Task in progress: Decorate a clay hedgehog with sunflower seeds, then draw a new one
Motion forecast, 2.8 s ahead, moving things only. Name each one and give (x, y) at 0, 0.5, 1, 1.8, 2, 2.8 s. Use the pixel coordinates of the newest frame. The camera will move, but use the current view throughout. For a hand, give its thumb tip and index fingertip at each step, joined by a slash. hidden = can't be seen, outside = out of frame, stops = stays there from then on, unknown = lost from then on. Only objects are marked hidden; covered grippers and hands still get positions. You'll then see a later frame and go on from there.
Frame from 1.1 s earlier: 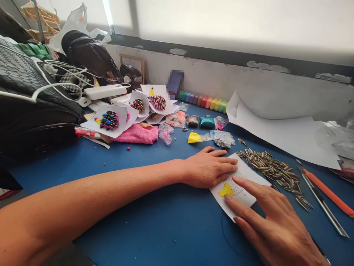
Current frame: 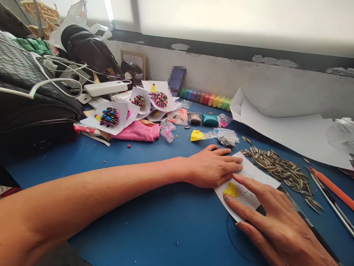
right hand: (241, 217)/(226, 200) (243, 215)/(230, 198) (248, 215)/(235, 196) (246, 213)/(232, 193) (247, 211)/(235, 196) (250, 210)/(238, 194)

